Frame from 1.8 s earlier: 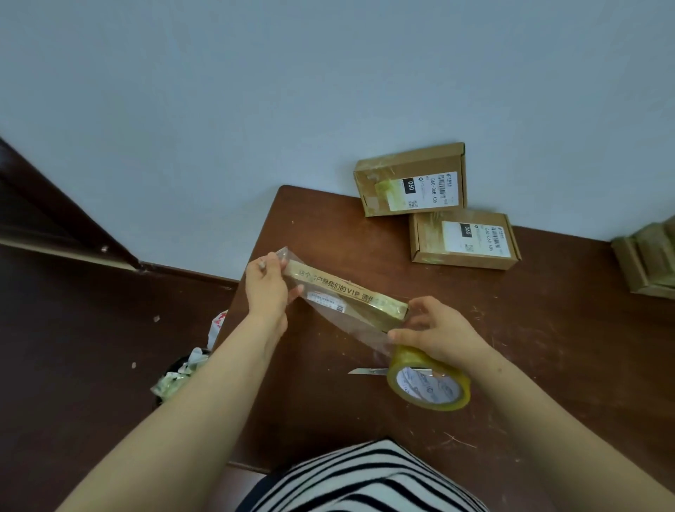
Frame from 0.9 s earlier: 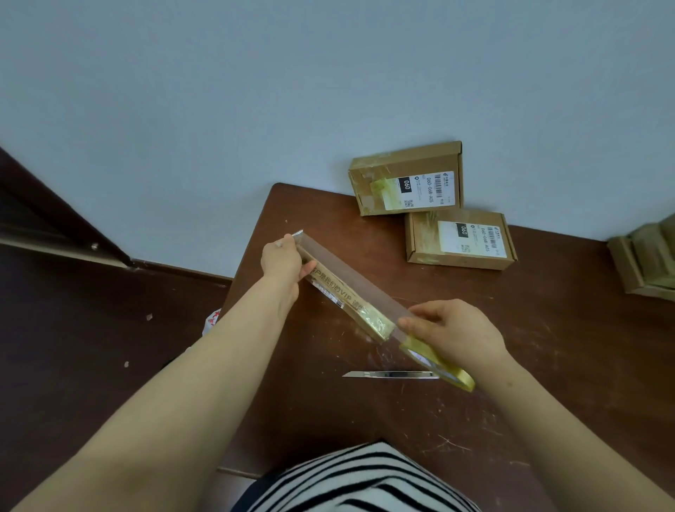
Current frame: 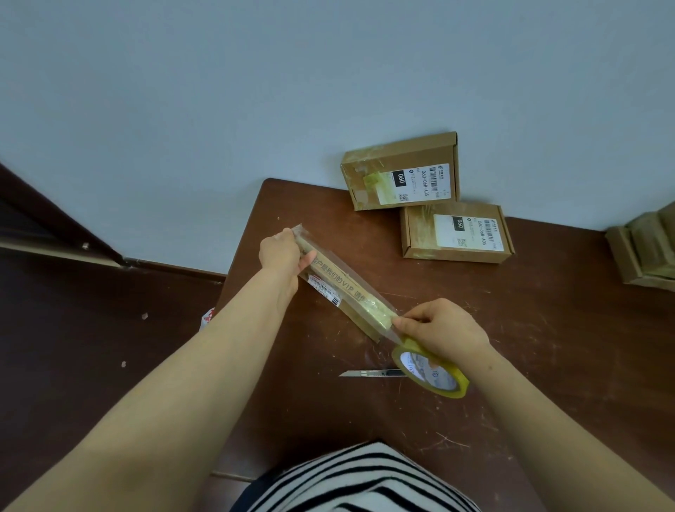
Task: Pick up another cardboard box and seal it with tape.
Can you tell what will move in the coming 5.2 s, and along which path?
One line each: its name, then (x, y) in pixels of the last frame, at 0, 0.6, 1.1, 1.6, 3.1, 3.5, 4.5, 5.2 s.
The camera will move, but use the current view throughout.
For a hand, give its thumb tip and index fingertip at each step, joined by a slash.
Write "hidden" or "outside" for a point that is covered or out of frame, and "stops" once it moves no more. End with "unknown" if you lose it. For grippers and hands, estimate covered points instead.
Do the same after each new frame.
roll of clear yellowish packing tape: (430, 369) (428, 371) (425, 371) (424, 370) (419, 380) (426, 371) (424, 362) (420, 359)
left hand: (289, 234)/(294, 235) (294, 239)/(292, 239) (294, 235)/(294, 239) (291, 240)/(284, 241) (277, 249)/(277, 260) (334, 251)/(332, 251) (386, 307)/(392, 282) (322, 220)/(314, 245)
right hand: (391, 315)/(393, 331) (388, 320)/(396, 331) (390, 318)/(395, 330) (390, 318)/(395, 330) (381, 329)/(387, 342) (390, 320)/(395, 333) (395, 313)/(398, 326) (397, 310)/(396, 324)

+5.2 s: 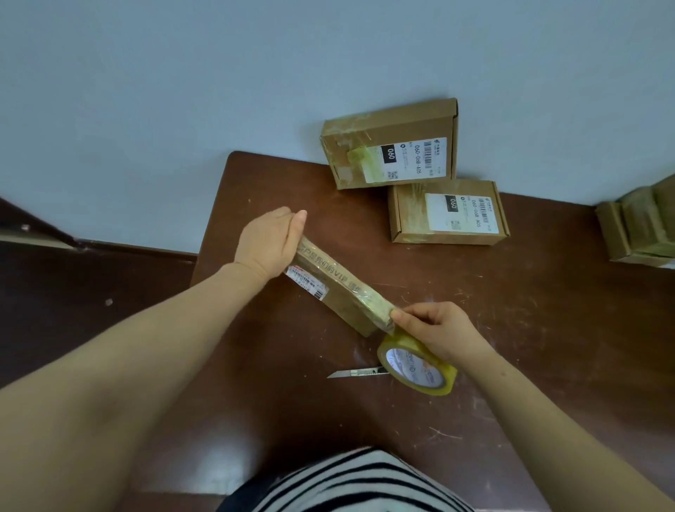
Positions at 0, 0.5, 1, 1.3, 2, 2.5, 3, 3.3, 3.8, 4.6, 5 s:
small flat cardboard box: (333, 284) (334, 283) (327, 278) (325, 282) (329, 288) (318, 287) (333, 282) (330, 298) (291, 282) (297, 277) (299, 294)
roll of clear yellowish packing tape: (417, 363) (413, 365) (412, 364) (414, 362) (410, 366) (410, 367) (456, 318) (410, 263) (351, 294) (377, 342) (367, 344)
left hand: (302, 209)/(294, 237) (292, 206)/(294, 239) (365, 260)/(346, 270) (399, 290)/(379, 295) (278, 217)/(289, 240) (388, 320)/(391, 305) (383, 302)/(397, 270) (345, 272)/(363, 242) (260, 202)/(262, 224) (261, 194)/(278, 226) (345, 239)/(324, 247)
right hand: (391, 310)/(390, 325) (391, 315)/(390, 325) (390, 313)/(391, 326) (391, 308)/(394, 325) (384, 313)/(387, 322) (381, 317)/(387, 326) (454, 308)/(430, 274) (422, 215)/(384, 200) (303, 220)/(279, 194) (339, 280)/(346, 289) (330, 285)/(335, 296)

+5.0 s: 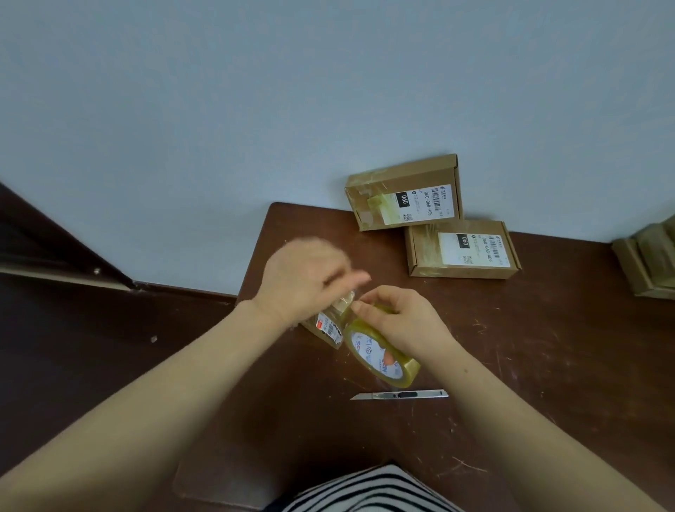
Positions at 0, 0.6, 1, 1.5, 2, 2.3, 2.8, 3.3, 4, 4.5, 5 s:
small flat cardboard box: (325, 306) (327, 294) (320, 295) (326, 305) (331, 333) (328, 330) (330, 335) (329, 337) (322, 331) (327, 332) (324, 313)
roll of clear yellowish packing tape: (382, 353) (387, 347) (379, 342) (372, 300) (302, 284) (356, 312) (419, 398) (406, 398) (408, 395) (408, 389) (418, 361)
left hand: (361, 259)/(345, 271) (383, 277)/(368, 262) (366, 265)/(340, 271) (331, 229)/(317, 258) (282, 273)/(291, 281) (284, 263)/(289, 281) (286, 266)/(294, 285) (284, 264)/(302, 280) (391, 356)/(373, 352) (318, 289)/(308, 301) (379, 345)/(390, 318)
right hand: (350, 301)/(355, 311) (364, 293)/(366, 304) (355, 289)/(359, 299) (370, 283)/(361, 257) (289, 259)/(294, 279) (326, 280)/(344, 307) (379, 352)/(407, 382) (374, 359)/(398, 388) (382, 362)/(400, 383) (380, 350)/(405, 377) (388, 336)/(402, 355)

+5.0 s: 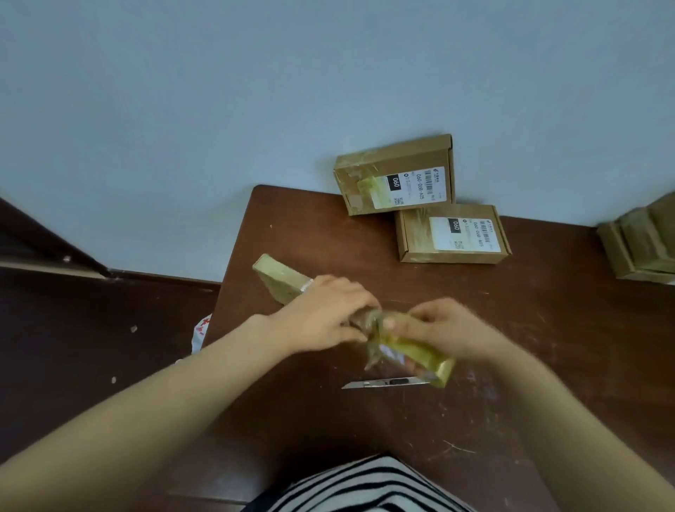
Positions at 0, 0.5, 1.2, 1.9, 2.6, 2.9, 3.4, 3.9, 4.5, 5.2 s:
small flat cardboard box: (314, 303) (320, 286) (326, 274) (312, 286) (332, 283) (335, 288) (334, 294) (331, 292) (347, 286) (353, 285)
roll of clear yellowish packing tape: (413, 352) (329, 227) (400, 250) (384, 251) (402, 240) (400, 238) (396, 244) (397, 303) (398, 369) (388, 376)
left hand: (371, 334)/(383, 307) (274, 206)/(316, 218) (283, 199)/(308, 216) (285, 202)/(331, 230) (330, 253)/(333, 220) (331, 250)/(337, 223) (366, 301)/(343, 229) (370, 311)/(360, 227) (375, 310)/(382, 266) (376, 319)/(390, 276)
right hand: (383, 327)/(396, 345) (294, 162)/(317, 201) (369, 190)/(372, 231) (367, 200)/(360, 229) (387, 180)/(383, 209) (378, 179)/(374, 210) (374, 182)/(369, 213) (373, 247)/(366, 292) (391, 323)/(377, 358) (397, 345)/(385, 388)

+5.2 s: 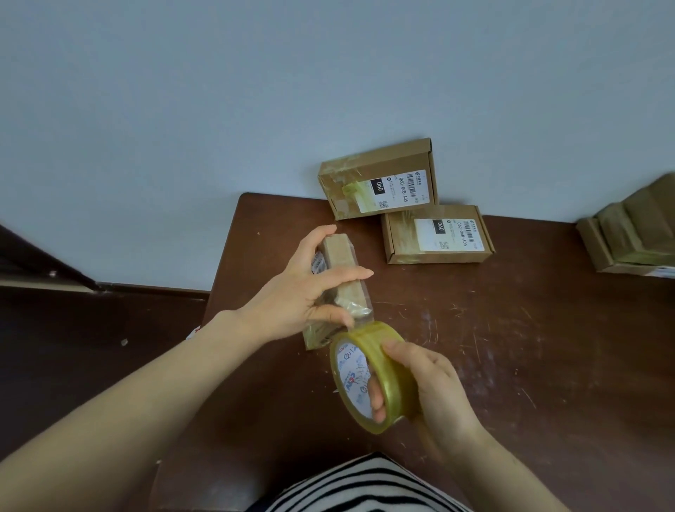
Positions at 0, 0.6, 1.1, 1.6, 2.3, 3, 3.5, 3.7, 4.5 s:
small flat cardboard box: (337, 289) (322, 306) (302, 304) (304, 298) (293, 322) (310, 357) (305, 352) (306, 352) (297, 352)
roll of clear yellowish packing tape: (372, 377) (363, 359) (358, 348) (359, 350) (356, 316) (288, 315) (398, 441) (390, 444) (377, 437)
left hand: (360, 322)/(374, 278) (377, 295)/(375, 274) (330, 268)/(311, 274) (365, 292)/(342, 297) (321, 241)/(300, 273) (261, 280)/(264, 294) (260, 277)/(268, 298) (260, 277)/(267, 298) (338, 342)/(314, 354)
right hand: (380, 346)/(369, 388) (360, 340)/(357, 370) (350, 331)/(350, 357) (349, 327)/(353, 353) (348, 299)/(340, 308) (274, 288)/(279, 320) (364, 393)/(403, 439) (355, 393)/(368, 434) (351, 398)/(380, 431)

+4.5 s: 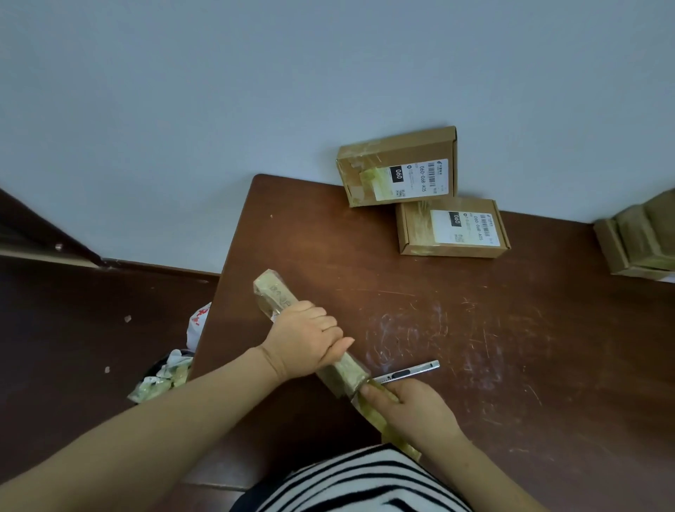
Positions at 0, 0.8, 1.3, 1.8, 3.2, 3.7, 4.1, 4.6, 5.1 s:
small flat cardboard box: (311, 335) (313, 339) (308, 335) (309, 335) (324, 314) (321, 296) (329, 295) (327, 281) (311, 270)
roll of clear yellowish packing tape: (387, 422) (378, 413) (377, 413) (377, 411) (401, 312) (409, 343) (408, 375) (359, 364) (339, 349)
left hand: (354, 327)/(327, 338) (326, 310)/(325, 284) (364, 400)/(356, 364) (343, 363)/(335, 328) (336, 264)/(342, 284) (341, 236)/(327, 259) (356, 234)/(337, 259) (337, 215)/(350, 230) (363, 260)/(333, 273)
right hand: (362, 383)/(391, 417) (361, 384)/(387, 415) (359, 387)/(383, 415) (360, 388)/(370, 403) (380, 289)/(375, 310) (379, 276)/(391, 338) (390, 310)/(387, 367) (346, 314)/(338, 348) (317, 291)/(311, 326)

